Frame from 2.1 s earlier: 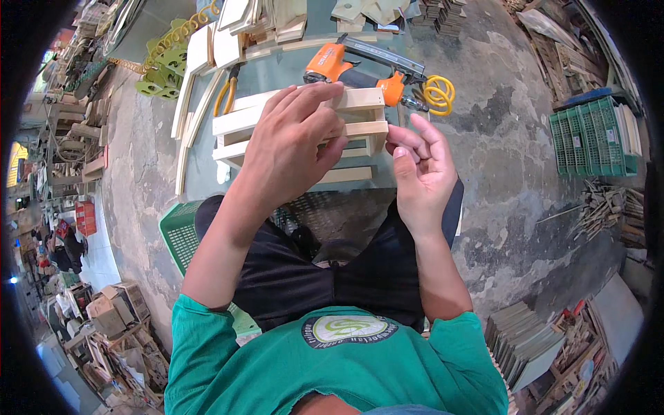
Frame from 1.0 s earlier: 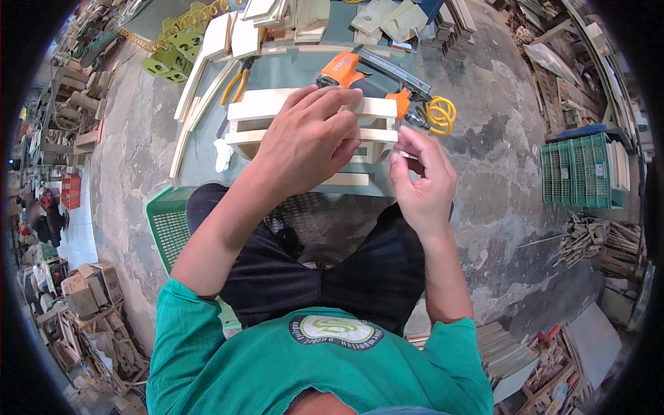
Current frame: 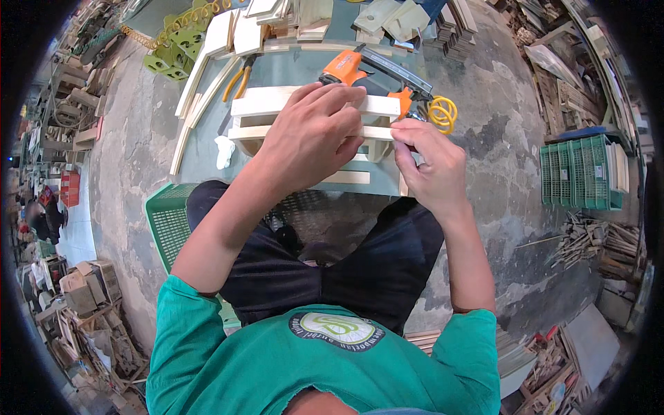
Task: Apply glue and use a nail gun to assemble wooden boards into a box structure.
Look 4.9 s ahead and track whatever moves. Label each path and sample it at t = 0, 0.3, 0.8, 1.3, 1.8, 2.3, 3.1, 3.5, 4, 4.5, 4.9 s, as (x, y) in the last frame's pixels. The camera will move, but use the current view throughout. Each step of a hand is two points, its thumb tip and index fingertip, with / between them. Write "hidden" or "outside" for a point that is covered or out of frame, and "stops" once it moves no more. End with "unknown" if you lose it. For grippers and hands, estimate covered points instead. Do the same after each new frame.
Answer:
left hand: (354, 137)/(346, 129) (354, 136)/(348, 128) (352, 137)/(345, 129) (352, 137)/(345, 132) (353, 139)/(349, 127) (376, 143)/(379, 125) (373, 142)/(375, 128) (374, 141)/(376, 129) (354, 144)/(357, 120) (354, 139)/(352, 128) (359, 142)/(356, 131)
right hand: (399, 144)/(395, 132) (398, 143)/(395, 131) (398, 148)/(398, 132) (405, 158)/(413, 134) (402, 159)/(414, 131) (399, 159)/(413, 130) (391, 158)/(406, 127) (390, 158)/(402, 127) (394, 161)/(410, 129) (398, 149)/(400, 127) (397, 149)/(401, 130)

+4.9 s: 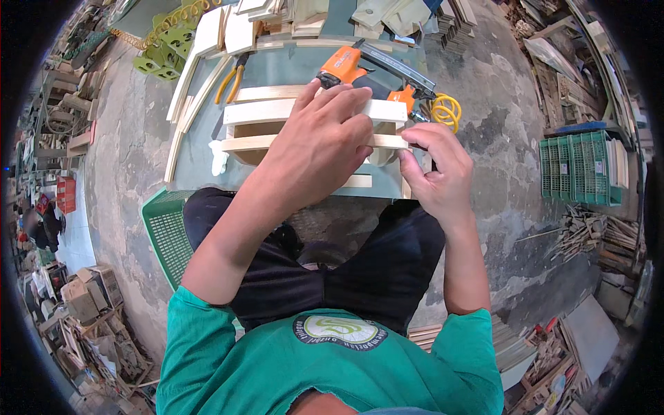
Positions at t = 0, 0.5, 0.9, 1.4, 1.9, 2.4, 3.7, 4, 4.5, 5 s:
slatted wooden box frame: (314, 127) (315, 125) (316, 126) (316, 128) (316, 128) (315, 127) (305, 130) (285, 132) (288, 128) (291, 127)
thin wooden slat: (314, 140) (315, 139) (316, 142) (316, 141) (315, 138) (315, 138) (313, 137) (291, 137) (302, 136) (305, 136)
orange pneumatic nail gun: (376, 78) (374, 75) (385, 70) (507, 183) (464, 205) (462, 203) (370, 75) (366, 72) stops
left hand: (362, 147)/(358, 136) (360, 147)/(356, 136) (362, 151)/(357, 138) (367, 147)/(360, 132) (369, 140)/(366, 124) (368, 142)/(366, 125) (259, 162)/(238, 151) (268, 151)/(248, 142) stops
right hand: (401, 154)/(405, 135) (376, 87)/(385, 58) (382, 87)/(385, 59) (519, 189)/(512, 222) (468, 201)/(465, 242) (464, 203)/(462, 235) (398, 64)/(401, 53) (304, 121)/(295, 94) (266, 144)/(263, 132) (273, 144)/(266, 132)

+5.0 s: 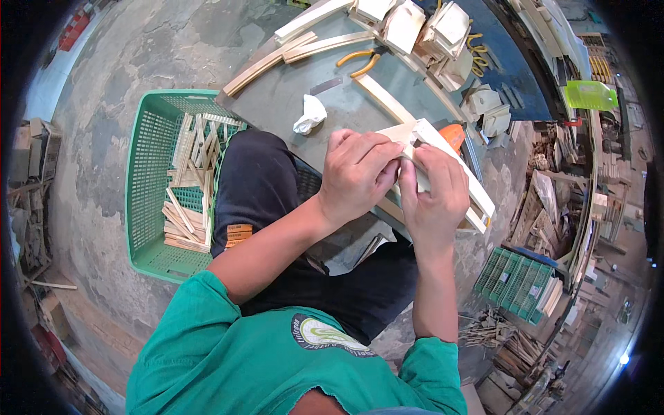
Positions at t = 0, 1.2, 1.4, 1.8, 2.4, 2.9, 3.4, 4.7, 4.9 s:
orange pneumatic nail gun: (460, 143) (460, 143) (460, 143) (460, 143) (458, 148) (491, 169) (459, 150) stops
left hand: (393, 162)/(399, 150) (400, 168)/(389, 143) (412, 163)/(383, 140) (413, 160)/(383, 140) (415, 163)/(389, 144) (419, 164)/(393, 146) (393, 165)/(393, 145) stops
right hand: (407, 165)/(420, 158) (429, 202)/(437, 189) (429, 201)/(436, 187) (494, 197)/(501, 186) (443, 169)/(461, 147) (483, 189)/(496, 162) (444, 167)/(461, 144) (404, 162)/(415, 155) (404, 164)/(415, 155)

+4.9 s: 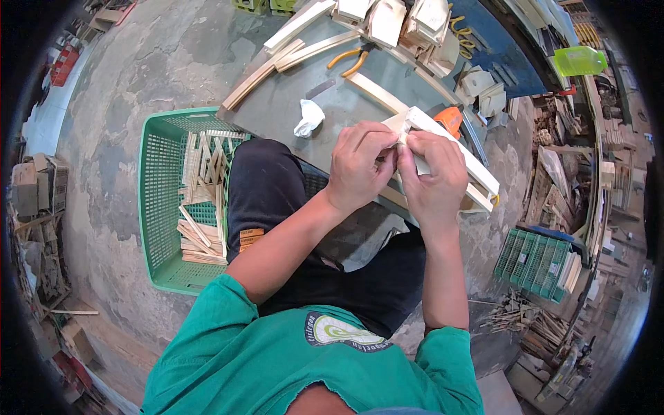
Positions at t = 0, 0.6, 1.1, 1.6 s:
left hand: (391, 150)/(393, 138) (387, 151)/(391, 137) (386, 153)/(390, 138) (410, 155)/(386, 137)
right hand: (401, 152)/(410, 142) (425, 180)/(428, 160) (424, 181)/(426, 161) (423, 180)/(423, 163)

